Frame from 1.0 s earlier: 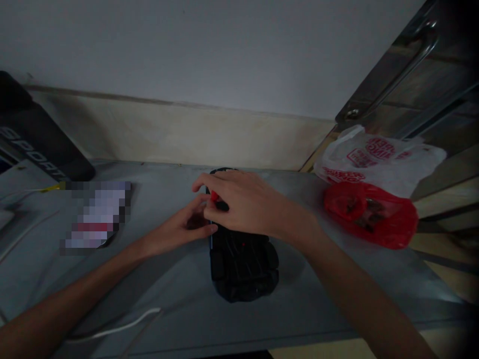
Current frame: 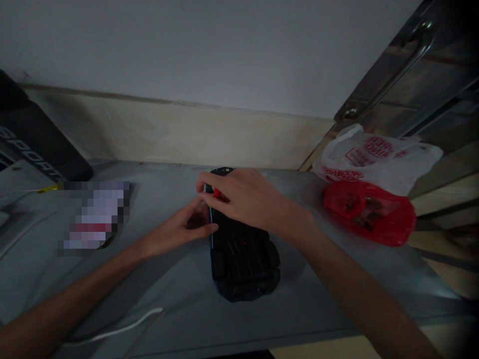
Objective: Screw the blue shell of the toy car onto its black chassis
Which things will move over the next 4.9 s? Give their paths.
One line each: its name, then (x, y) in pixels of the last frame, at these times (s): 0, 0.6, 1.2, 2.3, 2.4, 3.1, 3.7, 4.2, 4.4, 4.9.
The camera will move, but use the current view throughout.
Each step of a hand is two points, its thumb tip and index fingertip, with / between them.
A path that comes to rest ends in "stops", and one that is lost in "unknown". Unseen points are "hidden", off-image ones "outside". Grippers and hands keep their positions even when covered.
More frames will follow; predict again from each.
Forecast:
red-handled screwdriver: (217, 193) (214, 187) (267, 205) (264, 208) stops
left hand: (217, 228)/(220, 207) (217, 226)/(221, 204) (213, 222)/(219, 199) (216, 221)/(218, 194) stops
right hand: (207, 196)/(201, 190) (208, 193)/(202, 186) (268, 203)/(262, 203) (259, 205)/(254, 204) stops

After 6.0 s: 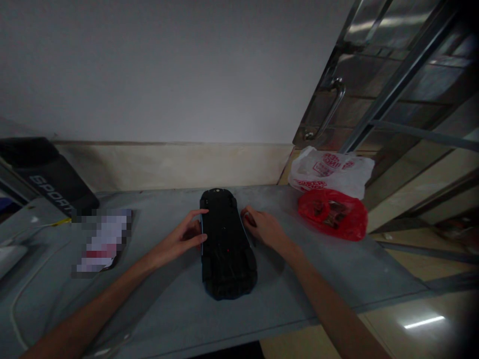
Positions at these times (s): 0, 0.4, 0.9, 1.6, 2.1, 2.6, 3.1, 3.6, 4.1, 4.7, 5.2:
red-handled screwdriver: (250, 220) (250, 220) (250, 220) (250, 221) (250, 221) (251, 221) (250, 220) (253, 204) stops
right hand: (245, 221)/(242, 218) (246, 221)/(242, 218) (246, 221)/(243, 218) (245, 222)/(242, 218) (246, 222)/(243, 219) (245, 222)/(243, 219) (246, 219)/(242, 214) (251, 206)/(258, 197) (253, 208)/(260, 197) (246, 212)/(252, 200) (247, 211)/(254, 197)

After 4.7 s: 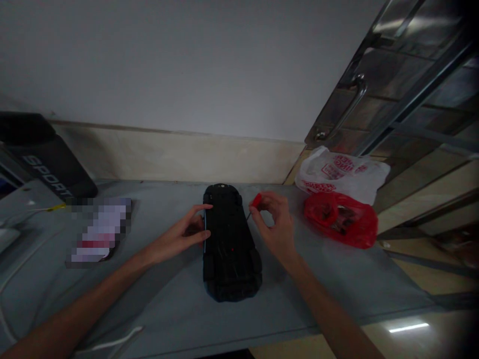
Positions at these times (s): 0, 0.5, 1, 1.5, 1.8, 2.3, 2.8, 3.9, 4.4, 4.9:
right hand: (253, 210)/(260, 198) (254, 209)/(262, 195) (251, 208)/(256, 196) (250, 208)/(254, 192) (252, 210)/(253, 188) (251, 209)/(252, 187) (249, 209)/(252, 191) (250, 209)/(254, 194) (254, 210)/(254, 190) (254, 210)/(253, 190)

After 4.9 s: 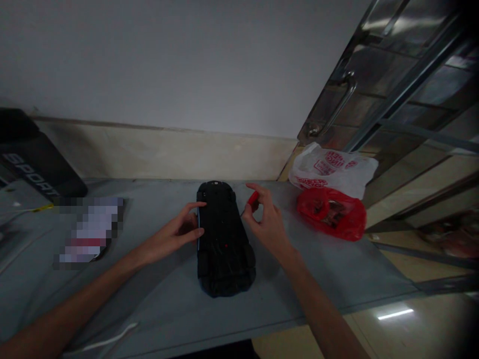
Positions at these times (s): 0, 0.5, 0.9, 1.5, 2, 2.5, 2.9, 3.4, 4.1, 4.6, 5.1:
red-handled screwdriver: (252, 199) (252, 200) (259, 194) (213, 203) (200, 197) (204, 202) stops
right hand: (247, 207)/(246, 187) (248, 207)/(247, 188) (255, 198)/(259, 188) (208, 208)/(207, 200) (193, 200)/(194, 199) (199, 205)/(195, 205) (197, 208)/(191, 201) stops

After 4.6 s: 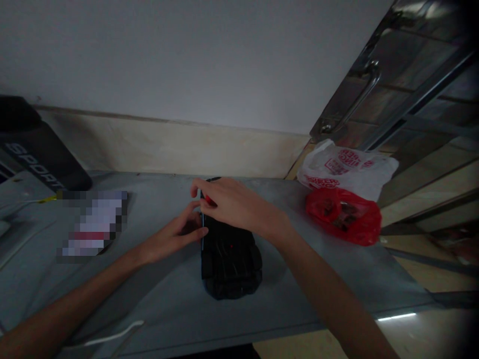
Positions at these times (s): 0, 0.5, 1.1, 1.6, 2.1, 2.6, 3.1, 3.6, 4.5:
red-handled screwdriver: (209, 200) (210, 203) (209, 201) (211, 202) (208, 198) (203, 199) (265, 213) (253, 231) (253, 231)
left hand: (208, 230)/(211, 207) (208, 230)/(211, 208) (207, 230)/(210, 208) (207, 231)/(211, 207) (208, 230)/(211, 212) (207, 230)/(210, 208) (205, 227)/(202, 195) (205, 227)/(202, 197) (200, 217)/(197, 198)
right hand: (203, 203)/(193, 199) (203, 203)/(195, 197) (203, 205)/(194, 196) (204, 206)/(194, 200) (202, 203)/(197, 197) (201, 203)/(192, 197) (258, 217)/(250, 206) (249, 207)/(245, 200) (227, 166)/(221, 163)

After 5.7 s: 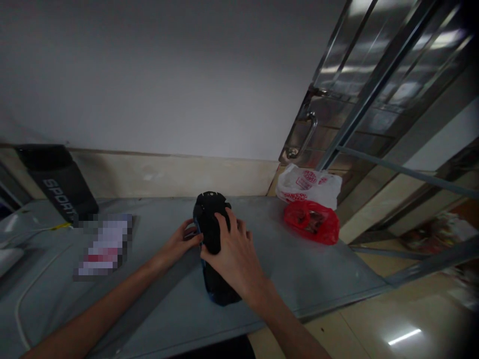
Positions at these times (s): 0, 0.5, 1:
black toy car chassis: (218, 246) (261, 234) (264, 235)
right hand: (205, 246)/(213, 214) (264, 213)/(251, 215) (280, 226)/(253, 232)

